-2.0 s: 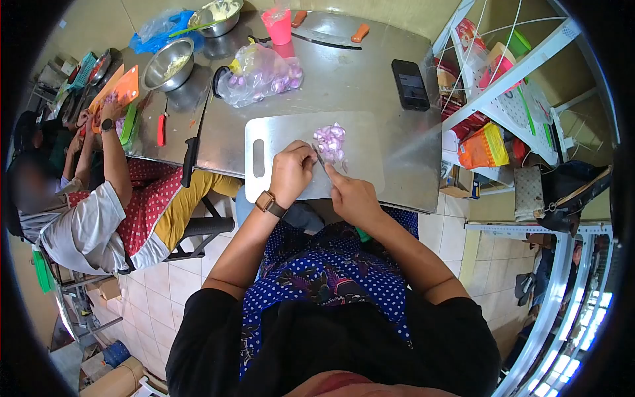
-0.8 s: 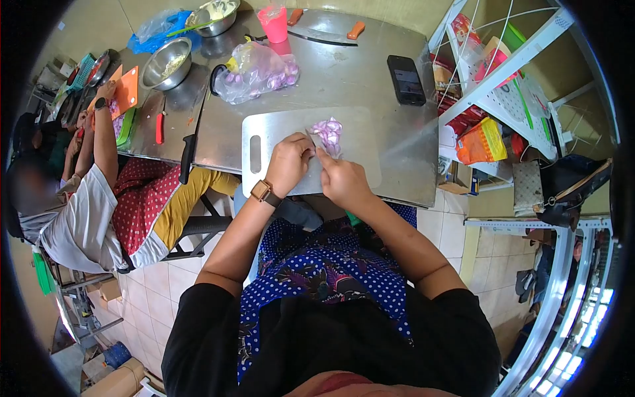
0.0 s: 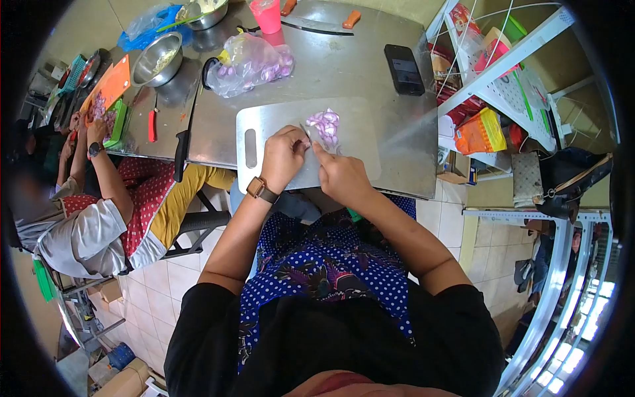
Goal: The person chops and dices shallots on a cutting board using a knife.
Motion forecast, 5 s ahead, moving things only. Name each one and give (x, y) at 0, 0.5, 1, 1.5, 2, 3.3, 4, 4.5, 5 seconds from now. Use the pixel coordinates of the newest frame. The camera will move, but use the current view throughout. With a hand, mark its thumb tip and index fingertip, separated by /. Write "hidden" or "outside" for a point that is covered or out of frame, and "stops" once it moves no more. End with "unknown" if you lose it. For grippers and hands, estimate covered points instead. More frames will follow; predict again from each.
green-handled knife: (319, 149) (324, 160) (325, 161) (320, 158) (317, 192) (322, 175) (326, 179) stops
left hand: (303, 145)/(305, 141) (301, 143)/(303, 140) (299, 143)/(302, 141) (298, 144)/(301, 142) (280, 190)/(293, 190) (257, 280)/(268, 277) (271, 340)/(293, 304) (244, 316)/(256, 315) (323, 259)/(317, 248)
right hand: (325, 172)/(318, 147) (329, 182)/(323, 156) (328, 181)/(323, 155) (326, 176)/(319, 152) (322, 200)/(310, 180) (321, 175)/(311, 155) stops

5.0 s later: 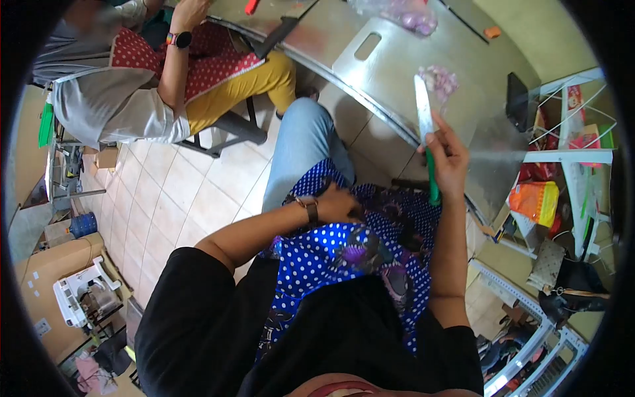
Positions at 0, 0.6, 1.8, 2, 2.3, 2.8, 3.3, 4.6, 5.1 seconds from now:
clear plastic bag of shallots: (399, 13) (399, 13) (399, 13) (399, 13) (399, 13) (399, 13) (399, 13) outside outside
left hand: (359, 225)/(357, 211) (361, 213)/(352, 201) (309, 202)/(332, 189) (309, 203)/(330, 192) (310, 196)/(324, 184) (318, 198)/(333, 184) (338, 151)/(349, 136) outside outside

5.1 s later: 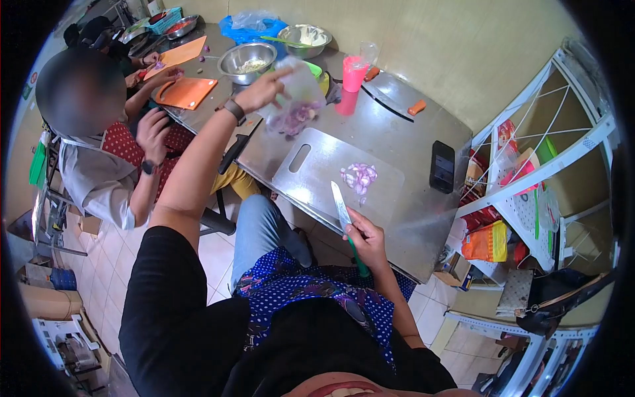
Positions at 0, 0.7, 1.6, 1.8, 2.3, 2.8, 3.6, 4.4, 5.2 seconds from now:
green-handled knife: (348, 230) (347, 228) (349, 223) (353, 216) (358, 200) (357, 215) (352, 216) (352, 210) (348, 209)
clear plastic bag of shallots: (295, 102) (292, 119) stops
left hand: (280, 83)/(289, 64) (289, 112)/(292, 111) (292, 108)/(285, 104) (285, 105)/(273, 105) (268, 105)/(271, 102) (332, 189)/(338, 177) (335, 187)/(339, 186) stops
right hand: (347, 228)/(346, 208) (346, 226)/(347, 207) (348, 216)/(351, 198) (352, 212)/(353, 194) (358, 199)/(356, 180) (357, 220)/(357, 200) (351, 220)/(351, 199) (352, 224)/(352, 199) (346, 221)/(347, 197)

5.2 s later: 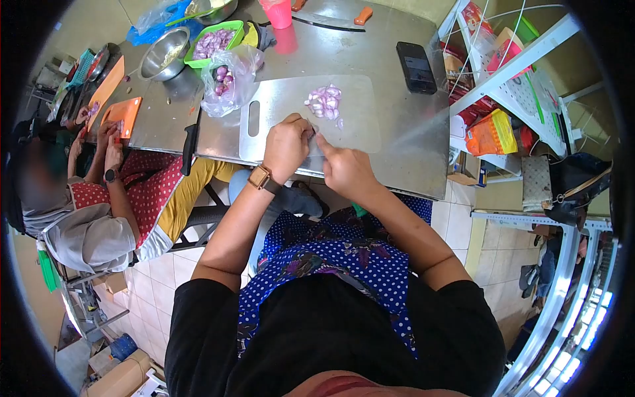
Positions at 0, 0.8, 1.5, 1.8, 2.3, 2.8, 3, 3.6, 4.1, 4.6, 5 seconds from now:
right hand: (330, 164)/(320, 137) (322, 154)/(315, 126) (331, 168)/(323, 141) (325, 157)/(314, 130) (322, 157)/(314, 129) (328, 161)/(318, 134) (324, 158)/(315, 131) (342, 156)/(330, 133) (333, 160)/(324, 134) stops

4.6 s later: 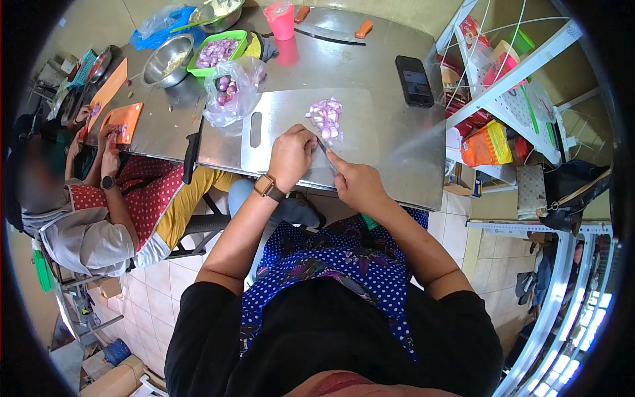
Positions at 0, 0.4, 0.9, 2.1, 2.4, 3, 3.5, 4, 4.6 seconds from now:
green-handled knife: (333, 163) (333, 162) (329, 155) (331, 154) (331, 157) (323, 163) (321, 161) (328, 161) (323, 156)
peeled shallot: (315, 143) (315, 143) (313, 143) hidden hidden hidden hidden hidden (301, 151)
left hand: (310, 143)/(312, 140) (309, 144)/(312, 141) (308, 144)/(310, 140) (308, 154)/(313, 144) (289, 145)/(293, 131) (292, 156)/(293, 140) (287, 159)/(289, 140) (293, 159)/(298, 148) (300, 152)/(300, 146)
right hand: (337, 174)/(328, 150) (336, 175)/(328, 149) (332, 169)/(323, 144) (336, 162)/(322, 137) (336, 164)/(322, 138) (328, 166)/(315, 144) (325, 166)/(311, 145) (333, 166)/(321, 144) (328, 168)/(318, 144)

